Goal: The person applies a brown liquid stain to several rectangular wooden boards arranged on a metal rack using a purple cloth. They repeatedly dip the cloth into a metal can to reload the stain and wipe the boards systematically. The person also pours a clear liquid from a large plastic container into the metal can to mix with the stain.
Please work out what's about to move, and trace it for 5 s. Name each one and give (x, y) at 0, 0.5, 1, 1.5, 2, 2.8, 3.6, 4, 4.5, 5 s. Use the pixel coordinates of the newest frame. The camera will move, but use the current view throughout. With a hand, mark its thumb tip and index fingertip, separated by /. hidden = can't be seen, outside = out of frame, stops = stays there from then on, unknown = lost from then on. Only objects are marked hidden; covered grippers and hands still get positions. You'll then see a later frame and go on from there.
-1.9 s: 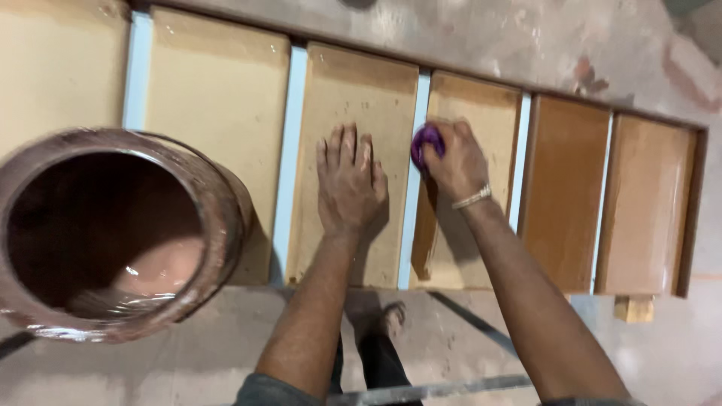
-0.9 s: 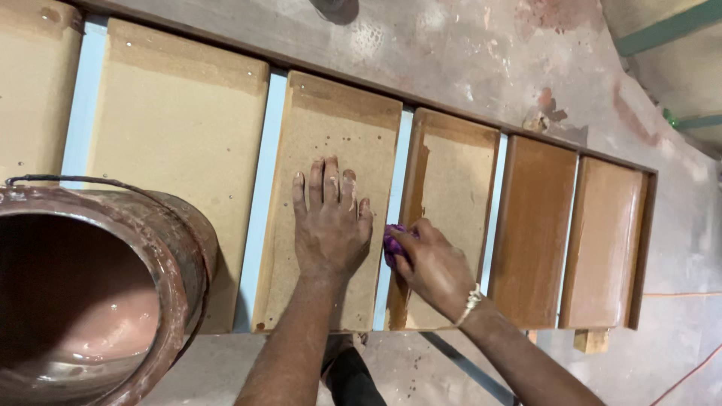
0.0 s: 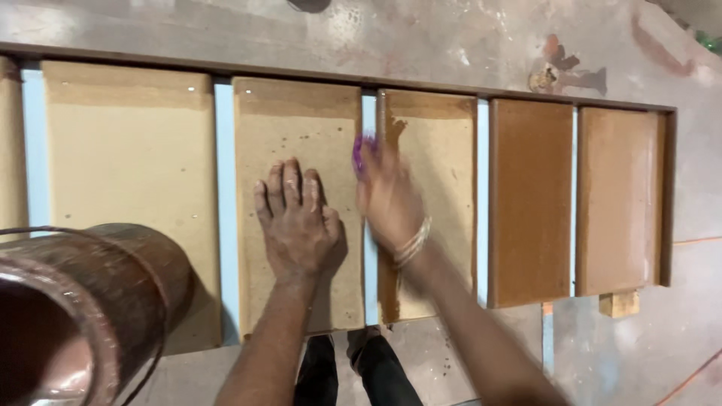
purple cloth wad: (364, 155) (365, 178) (390, 336) (382, 347) (404, 324) (412, 313) (428, 146) (440, 231) (470, 292) (412, 318)
right hand: (367, 187)/(370, 151) (365, 199)/(362, 162) (389, 349)/(391, 309) (389, 372)/(379, 334) (411, 347)/(397, 324) (417, 327)/(385, 315) (443, 177)/(423, 150) (464, 240)/(438, 227) (478, 304)/(458, 288) (406, 338)/(398, 331)

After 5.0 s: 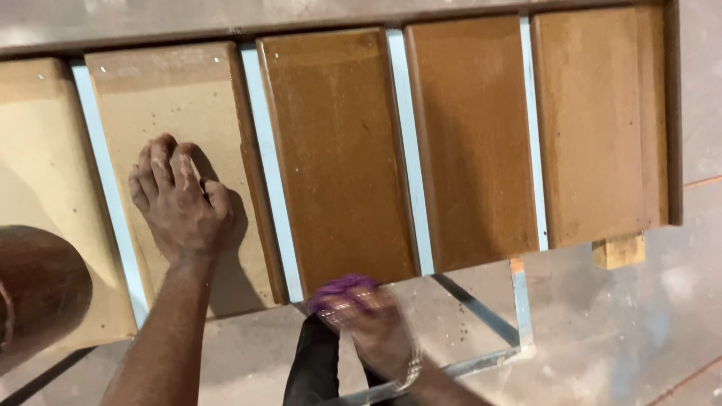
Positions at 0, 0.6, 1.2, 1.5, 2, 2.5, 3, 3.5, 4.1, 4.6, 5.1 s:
purple cloth wad: (343, 297) (366, 86) (393, 33) (249, 21) (295, 13) (265, 240) (222, 156) (323, 343) (312, 405) (402, 329) (497, 249)
brown-stained metal can: (28, 295) (28, 295) (28, 295) (28, 295) (28, 295) (28, 295) (28, 295) (28, 295) outside (355, 275) (448, 226)
left hand: (208, 186)/(186, 146) (206, 182)/(181, 145) (207, 186)/(185, 150) (208, 187)/(185, 150) (212, 186)/(185, 148) (172, 187)/(152, 153) (150, 196)/(147, 164) outside outside (274, 335)/(252, 249) (391, 252)/(380, 179)
right hand: (339, 318)/(324, 312) (395, 104)/(363, 78) (412, 49)/(400, 28) (273, 41)/(240, 18) (319, 30)/outside (288, 274)/(254, 259) (260, 179)/(223, 153) (333, 337)/(329, 316) outside/(325, 359) (347, 320)/(342, 296) (534, 242)/(488, 215)

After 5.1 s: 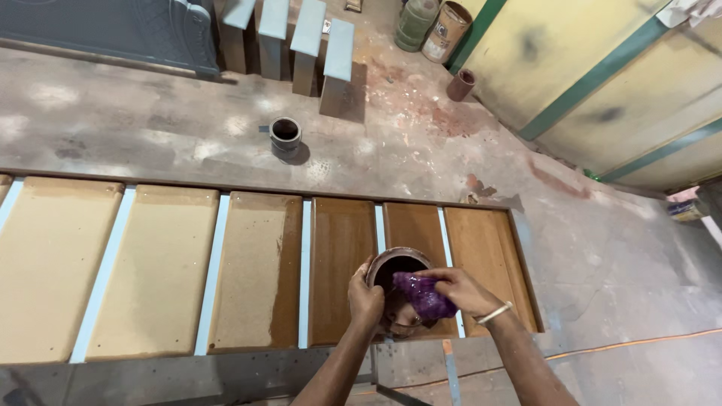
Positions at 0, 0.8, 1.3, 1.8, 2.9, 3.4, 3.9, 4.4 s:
purple cloth wad: (423, 295) (291, 315) (239, 313) (247, 200) (230, 195) (222, 191) (226, 313) (218, 341)
left hand: (373, 292)/(371, 258) (229, 281)/(228, 271) (201, 263)/(201, 239) (202, 264)/(200, 240) (202, 263)/(199, 240) (201, 263)/(199, 240) (197, 263)/(195, 241) (194, 260)/(195, 239)
right hand: (438, 290)/(419, 280) (289, 308)/(293, 297) (235, 336)/(226, 314) (261, 211)/(244, 195) (241, 206)/(227, 192) (233, 197)/(221, 190) (224, 327)/(209, 321) (219, 362)/(199, 356)

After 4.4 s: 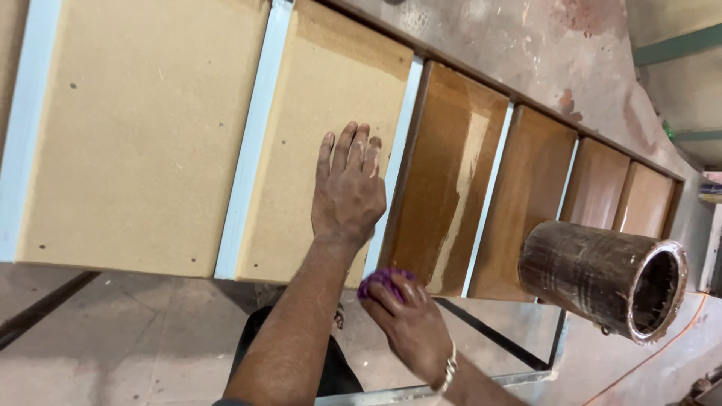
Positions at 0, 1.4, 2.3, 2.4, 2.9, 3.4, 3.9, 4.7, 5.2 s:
purple cloth wad: (385, 285) (683, 312) (402, 203) (399, 244) (396, 253) (397, 125) (432, 107) (404, 126) (466, 88)
left hand: (375, 174)/(373, 137) (360, 179)/(352, 142) (354, 212)/(348, 166) stops
right hand: (388, 312)/(362, 298) (711, 322)/(707, 294) (406, 240)/(386, 225) (394, 284)/(368, 274) (388, 278)/(370, 272) (410, 123)/(409, 100) (434, 109)/(437, 93) (410, 142)/(398, 116) (476, 100)/(477, 77)

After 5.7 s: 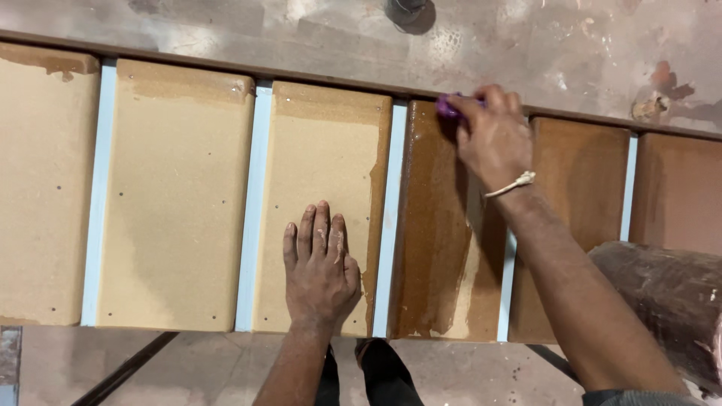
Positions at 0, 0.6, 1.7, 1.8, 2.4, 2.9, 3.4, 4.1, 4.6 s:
purple cloth wad: (453, 107) (403, 327) (409, 362) (463, 376) (484, 133) (451, 217) (429, 337) (522, 121) (507, 117)
left hand: (345, 257)/(335, 213) (347, 255)/(336, 214) (351, 249)/(338, 212) (350, 239)/(332, 216) (368, 233)/(353, 204) stops
right hand: (460, 133)/(455, 104) (413, 349)/(390, 328) (396, 370)/(408, 353) (456, 377)/(485, 361) (498, 150)/(480, 125) (451, 229)/(441, 214) (432, 353)/(402, 336) (533, 136)/(518, 108) (529, 131)/(515, 106)

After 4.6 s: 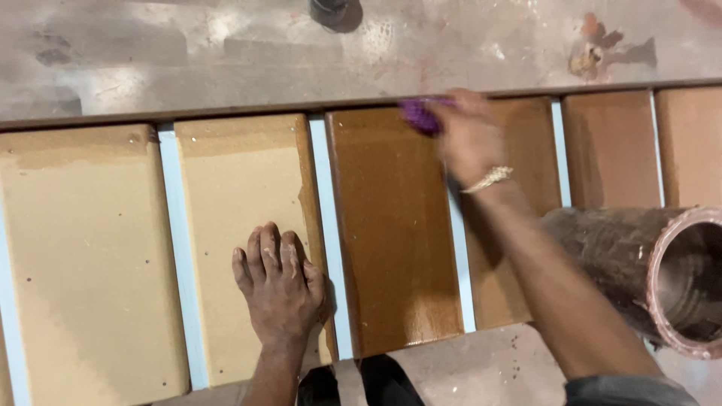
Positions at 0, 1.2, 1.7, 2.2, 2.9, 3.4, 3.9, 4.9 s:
purple cloth wad: (423, 115) (456, 152) (464, 206) (482, 356) outside outside (666, 368) (373, 402)
brown-stained metal can: (649, 274) (649, 274) (649, 274) (649, 274) (649, 274) (654, 271) (578, 314) (452, 310)
left hand: (304, 263)/(285, 234) (304, 265)/(283, 237) (305, 264)/(284, 235) (304, 260)/(283, 230) (377, 304)/(365, 278) (621, 274)/(585, 228) (532, 315)/(498, 259) (252, 315)/(254, 290)
right hand: (446, 125)/(428, 102) (459, 179)/(450, 155) (469, 216)/(459, 199) (482, 381)/(479, 352) outside/(612, 404) outside (571, 295)/(563, 284) outside/(388, 345)

